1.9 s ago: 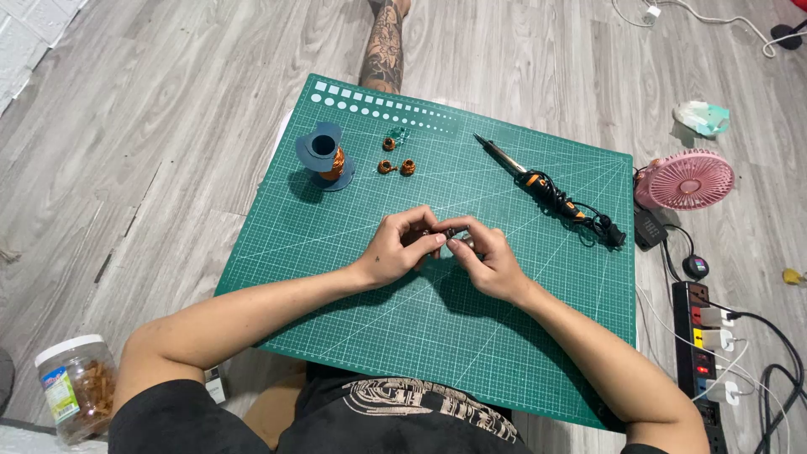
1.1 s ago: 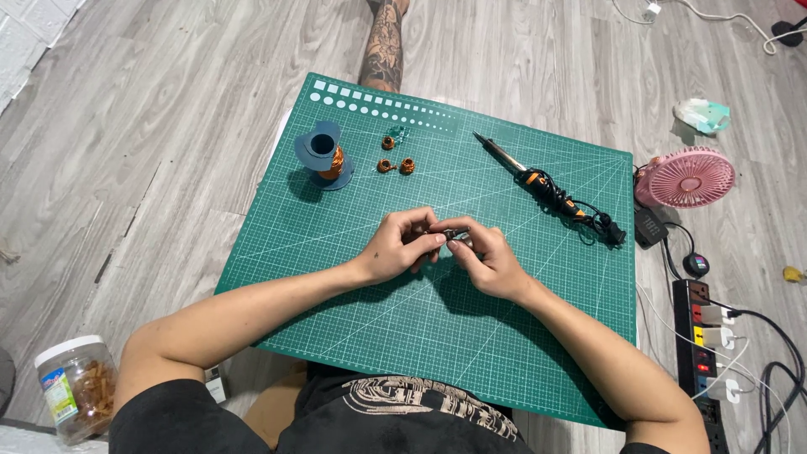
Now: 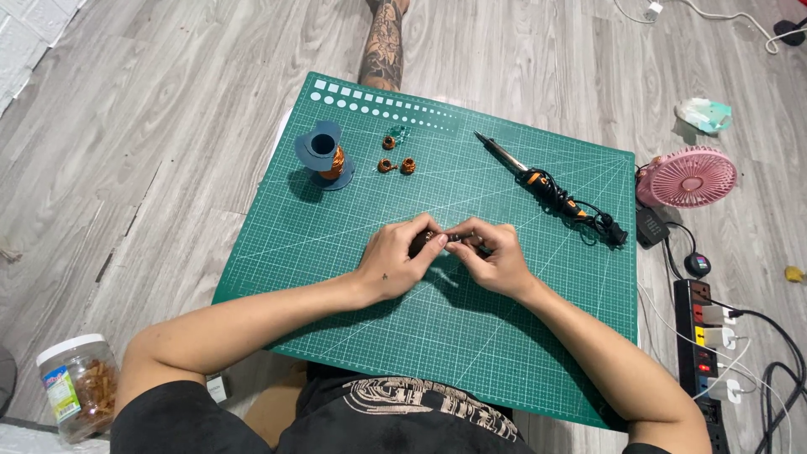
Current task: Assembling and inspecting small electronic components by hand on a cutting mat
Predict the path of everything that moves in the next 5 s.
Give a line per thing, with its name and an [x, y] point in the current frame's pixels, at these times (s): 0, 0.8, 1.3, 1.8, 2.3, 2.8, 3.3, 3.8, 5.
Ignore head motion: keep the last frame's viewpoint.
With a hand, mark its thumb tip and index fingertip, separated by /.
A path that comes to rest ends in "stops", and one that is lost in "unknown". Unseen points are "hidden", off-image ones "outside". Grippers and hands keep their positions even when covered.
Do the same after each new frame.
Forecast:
left hand: [442, 239]/[439, 244] [444, 238]/[440, 253] [445, 236]/[441, 253] [443, 231]/[444, 245] [443, 229]/[452, 230] [441, 229]/[451, 234] [442, 232]/[448, 237] [446, 236]/[447, 237] [446, 230]/[450, 229]
right hand: [446, 244]/[444, 237] [447, 243]/[437, 235] [448, 243]/[441, 234] [451, 237]/[440, 229] [460, 232]/[444, 221] [453, 234]/[444, 217] [453, 237]/[441, 223] [451, 236]/[441, 223] [456, 231]/[444, 221]

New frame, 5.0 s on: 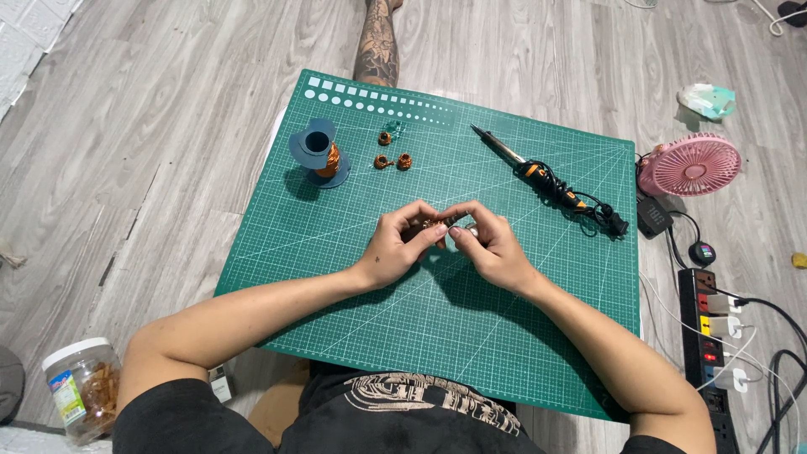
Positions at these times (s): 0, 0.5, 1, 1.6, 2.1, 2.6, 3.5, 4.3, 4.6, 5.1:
left hand: [443, 225]/[447, 224] [441, 229]/[440, 225] [443, 228]/[447, 233] stops

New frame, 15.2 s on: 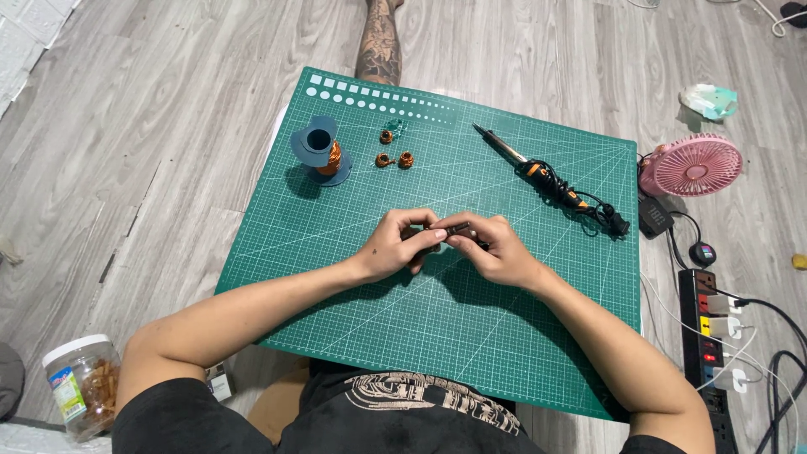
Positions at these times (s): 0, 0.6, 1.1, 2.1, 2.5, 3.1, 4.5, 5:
left hand: [440, 232]/[440, 244] [450, 233]/[447, 230] stops
right hand: [450, 235]/[434, 227] [452, 231]/[441, 222] [453, 227]/[440, 206] [452, 230]/[441, 209] [453, 231]/[441, 213] [452, 230]/[443, 212] [453, 233]/[442, 221] [452, 231]/[441, 219]

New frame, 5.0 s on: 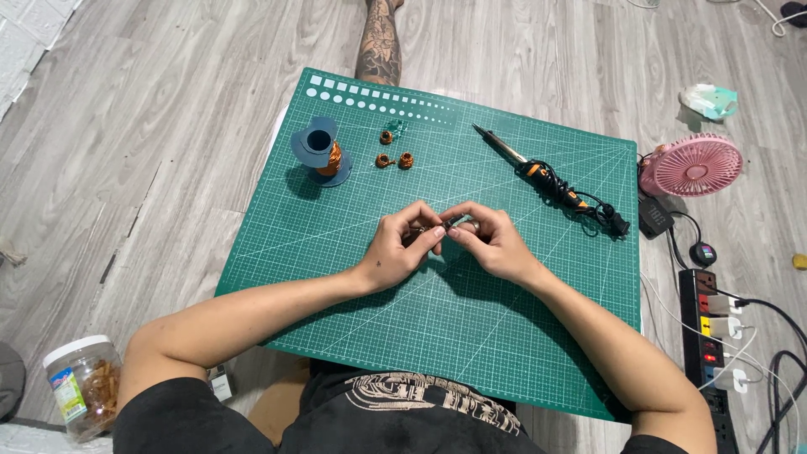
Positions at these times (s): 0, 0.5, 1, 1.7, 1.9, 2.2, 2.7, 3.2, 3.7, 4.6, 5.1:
left hand: [438, 228]/[441, 230] [434, 220]/[437, 221] [432, 217]/[437, 220] [440, 231]/[438, 236] [444, 241]/[438, 235] [447, 242]/[439, 229] [446, 239]/[441, 229] [448, 234]/[436, 230] [445, 235]/[436, 233] stops

